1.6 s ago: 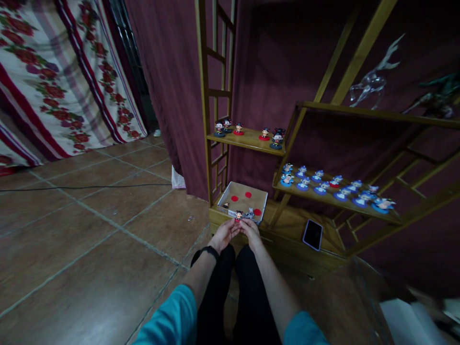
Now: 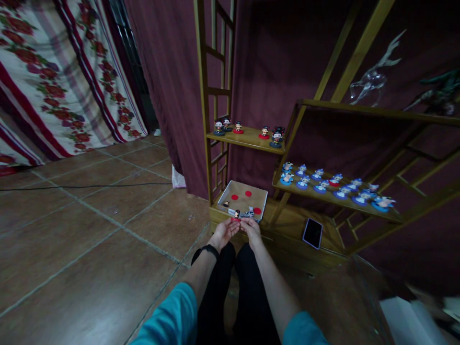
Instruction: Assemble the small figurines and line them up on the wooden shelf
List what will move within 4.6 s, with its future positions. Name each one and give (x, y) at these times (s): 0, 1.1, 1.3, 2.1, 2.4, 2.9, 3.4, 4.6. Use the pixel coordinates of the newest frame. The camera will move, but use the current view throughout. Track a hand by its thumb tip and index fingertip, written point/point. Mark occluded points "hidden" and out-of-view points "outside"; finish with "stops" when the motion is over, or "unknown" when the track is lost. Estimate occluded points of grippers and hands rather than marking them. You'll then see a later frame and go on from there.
left hand: (232, 219)/(236, 220) (232, 218)/(236, 219) (233, 218)/(235, 218) (238, 223)/(236, 215) (239, 224)/(236, 215) (239, 227)/(237, 215) (238, 224)/(237, 215) (238, 223)/(237, 217)

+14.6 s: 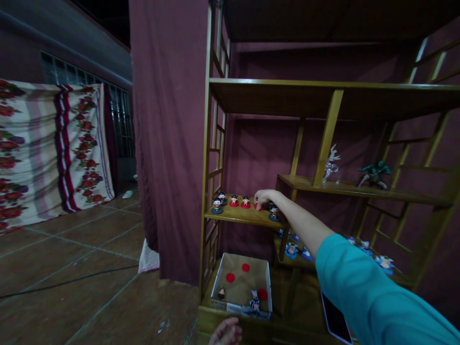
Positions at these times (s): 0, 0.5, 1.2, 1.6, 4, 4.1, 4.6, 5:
small black-haired figurine: (221, 291) (221, 291) (221, 291) (221, 291) hidden hidden (234, 267) (234, 266)
round red base: (230, 277) (230, 277) (230, 277) (230, 277) (220, 281) (220, 281) (222, 278) (227, 274)
right hand: (256, 215)/(256, 209) (254, 205)/(256, 203) (260, 211)/(254, 207) (264, 294)/(259, 295) (225, 296)/(221, 289) (224, 295)/(221, 289) (234, 267)/(235, 264) (233, 269)/(235, 266)

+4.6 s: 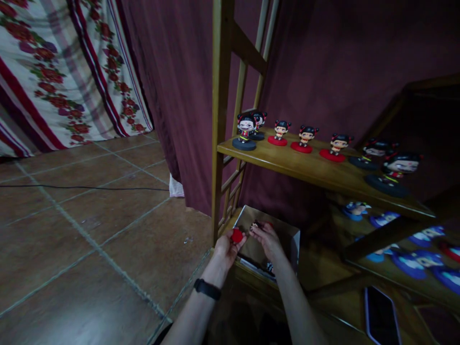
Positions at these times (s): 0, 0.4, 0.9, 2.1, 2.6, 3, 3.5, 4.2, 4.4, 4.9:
small black-haired figurine: (254, 228) (255, 228) (253, 229) (254, 230) (255, 231) (250, 230) stops
round red base: (236, 236) (243, 234) (244, 233) (245, 229) (245, 229) (243, 231) (245, 237) (246, 224) (247, 223) (245, 236)
left hand: (233, 231)/(236, 228) (240, 229)/(244, 230) (243, 231)/(244, 230) (250, 235)/(249, 232) (251, 234)/(249, 233) (247, 232)/(244, 230) (245, 233)/(243, 231) (247, 232)/(243, 225) (247, 231)/(244, 224) (247, 232)/(245, 230)
right hand: (255, 228)/(255, 223) (252, 231)/(255, 226) (250, 230)/(251, 225) (252, 231)/(252, 225) (253, 231)/(252, 225) (250, 234)/(249, 222) (248, 233)/(247, 230) (252, 233)/(249, 227) (252, 232)/(251, 226) (249, 234)/(250, 234)

